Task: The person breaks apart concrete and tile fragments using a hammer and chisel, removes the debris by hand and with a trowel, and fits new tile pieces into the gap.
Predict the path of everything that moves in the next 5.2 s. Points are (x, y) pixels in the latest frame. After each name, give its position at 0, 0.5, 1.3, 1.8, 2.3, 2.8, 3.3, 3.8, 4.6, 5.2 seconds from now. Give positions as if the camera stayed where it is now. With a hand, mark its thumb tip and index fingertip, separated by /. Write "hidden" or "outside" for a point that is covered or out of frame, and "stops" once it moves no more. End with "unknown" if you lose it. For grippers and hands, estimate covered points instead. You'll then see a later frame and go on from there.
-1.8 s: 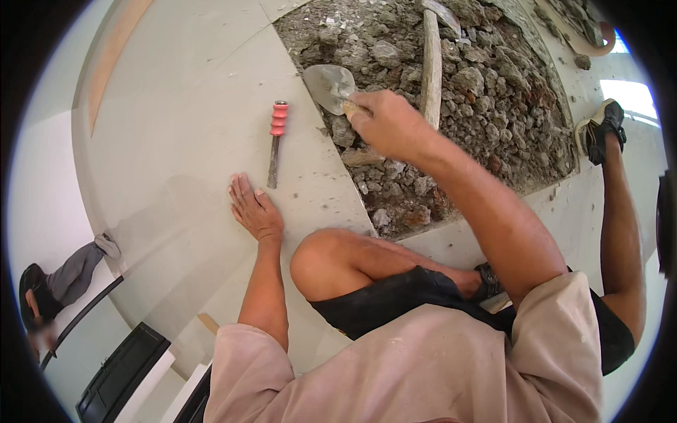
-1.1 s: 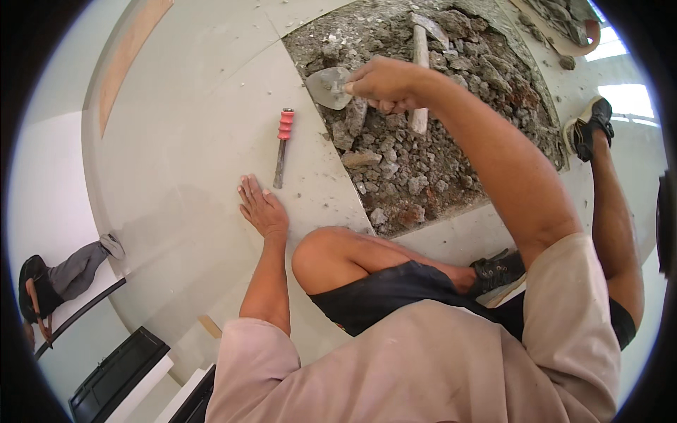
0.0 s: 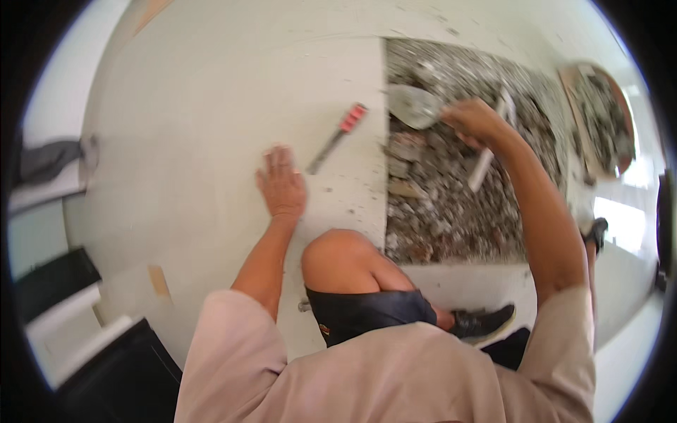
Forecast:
trowel with wooden handle: (423, 109) (493, 118) (544, 203) (550, 162) stops
hatchet with wooden handle: (497, 129) (497, 129) (497, 129) (497, 129) (497, 129) (508, 131) (441, 98) (473, 90) (449, 95) (413, 101)
flat tan concrete chunk: (405, 189) (405, 189) (405, 189) (405, 189) (405, 195) (471, 252) hidden hidden hidden hidden
left hand: (295, 169)/(286, 145) (289, 164)/(275, 145) (256, 237)/(233, 244) (260, 241)/(237, 244) (257, 244)/(235, 245) unknown
right hand: (441, 119)/(447, 133) (518, 161)/(517, 158) (530, 214)/(532, 219) (487, 149)/(506, 127) (406, 190)/(417, 175) (490, 155)/(506, 140) (433, 134)/(433, 137) (453, 110)/(451, 118) (437, 119)/(434, 128) (403, 119)/(408, 128)

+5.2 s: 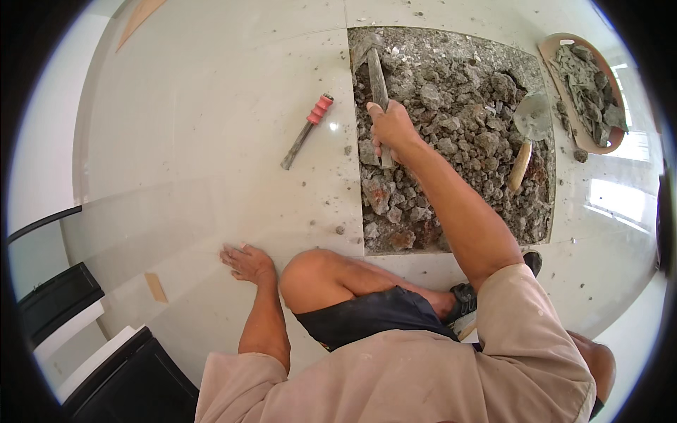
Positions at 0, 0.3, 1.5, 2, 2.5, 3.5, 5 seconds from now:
hatchet with wooden handle: (378, 87) (390, 88) (391, 101) (400, 92) (386, 99) (464, 65) (385, 98)
right hand: (368, 106)/(376, 114) (384, 106)/(386, 119) (392, 115)/(391, 130) (402, 113)/(402, 125) (380, 118)/(383, 129) (432, 85)/(431, 96) (381, 119)/(383, 122)

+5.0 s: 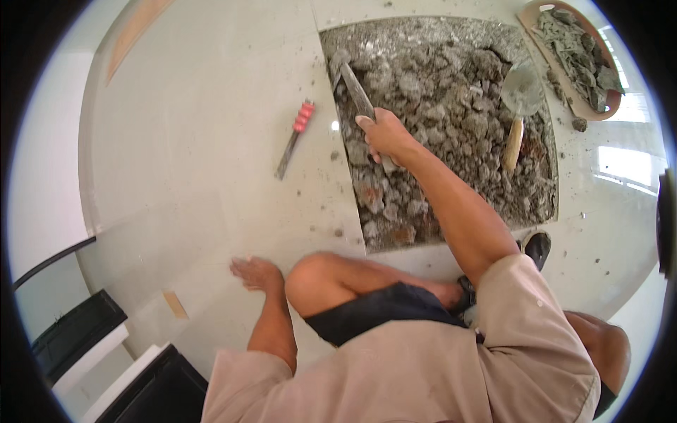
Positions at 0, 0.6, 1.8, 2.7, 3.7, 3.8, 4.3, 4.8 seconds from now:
hatchet with wooden handle: (358, 95) (405, 57) (390, 86) (468, 89) (373, 150) (400, 164) (432, 206) (448, 202)
right hand: (358, 117)/(362, 119) (381, 84)/(383, 94) (384, 112)/(387, 122) (419, 101)/(414, 110) (406, 179)/(419, 170) (428, 188)/(439, 179) (454, 194)/(467, 188) (449, 187)/(453, 193)

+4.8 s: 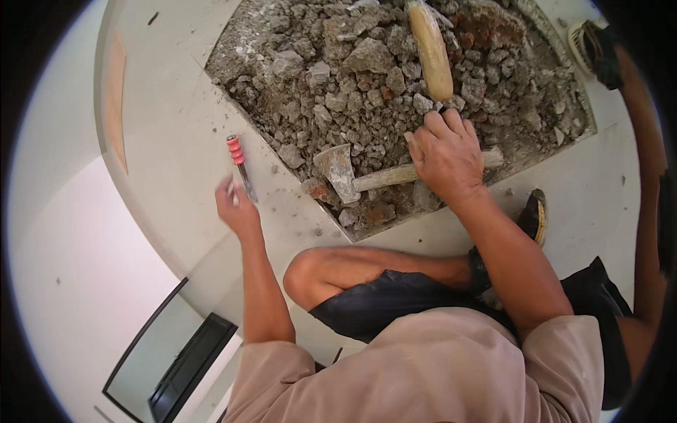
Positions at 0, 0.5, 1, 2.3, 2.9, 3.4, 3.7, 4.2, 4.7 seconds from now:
hatchet with wooden handle: (386, 177) (386, 177) (386, 177) (386, 177) (386, 177) (386, 177) (386, 177) (404, 164) (429, 241)
chisel with red grip: (241, 165) (226, 162) (279, 146) (292, 238) (290, 247) (289, 240) (289, 239) (258, 240) (349, 182)
left hand: (239, 181)/(230, 175) (233, 147)/(214, 146) (291, 139)/(271, 129) (300, 236)/(284, 234) (299, 242)/(285, 239) (298, 236)/(284, 233) (297, 234)/(284, 232) (269, 225)/(262, 225) (366, 169)/(352, 173)
right hand: (415, 140)/(426, 143) (410, 138)/(424, 141) (414, 170)/(417, 150) (333, 125)/(316, 101) (248, 91)/(234, 76) (286, 140)/(273, 128) (358, 219)/(346, 221) (440, 140)/(435, 124) (454, 203)/(450, 187)

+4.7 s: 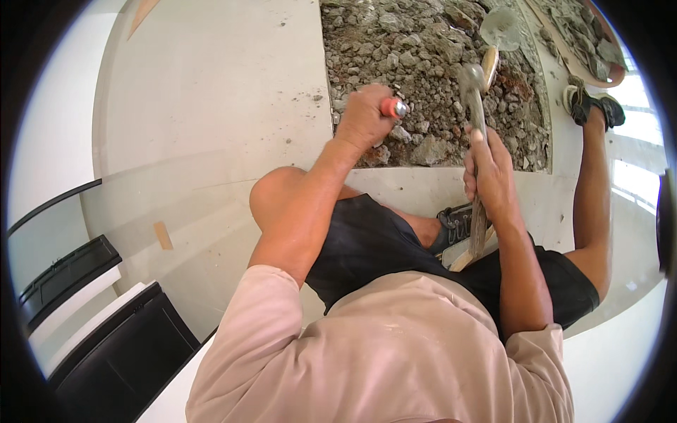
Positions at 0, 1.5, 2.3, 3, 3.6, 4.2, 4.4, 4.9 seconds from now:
hatchet with wooden handle: (477, 122) (413, 98) (521, 84) (454, 94) (465, 96) (440, 86) (428, 56) (459, 93)
chisel with red grip: (385, 107) (388, 86) (380, 88) (358, 84) (384, 99) (378, 81) (362, 84) (392, 106)
left hand: (397, 109)/(389, 103) (394, 94)/(388, 92) (391, 89)/(381, 89) (375, 83)/(367, 89) (393, 100)/(386, 96) (385, 83)/(376, 81) (377, 83)/(368, 82) (408, 105)/(394, 105)
right hand: (475, 133)/(465, 134) (435, 128)/(432, 130) (474, 97)/(466, 100) (442, 127)/(446, 136) (451, 131)/(450, 142) (452, 122)/(440, 127) (451, 93)/(444, 110) (456, 132)/(461, 146)

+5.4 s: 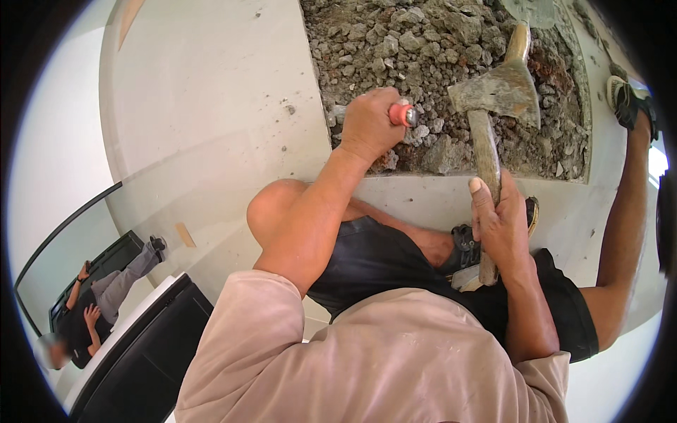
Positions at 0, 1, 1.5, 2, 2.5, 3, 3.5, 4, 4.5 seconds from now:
hatchet with wooden handle: (484, 148) (592, 153) (586, 175) (406, 124) (498, 132) (509, 116) (524, 107) (584, 140) (585, 132)
chisel with red grip: (395, 114) (370, 93) (377, 88) (370, 92) (422, 147) (391, 113) (380, 111) (378, 110) (363, 104)
left hand: (404, 116)/(396, 112) (382, 89)/(371, 92) (386, 87)/(376, 90) (384, 90)/(373, 94) (435, 147)/(426, 141) (396, 113)/(387, 113) (389, 111)/(379, 111) (386, 109)/(376, 109) (380, 99)/(370, 105)
right hand: (475, 180)/(480, 186) (534, 149)/(507, 149) (486, 143)/(476, 142) (428, 159)/(442, 159) (482, 161)/(486, 175) (495, 154)/(482, 163) (479, 148)/(472, 154) (557, 146)/(534, 143) (553, 144)/(531, 146)

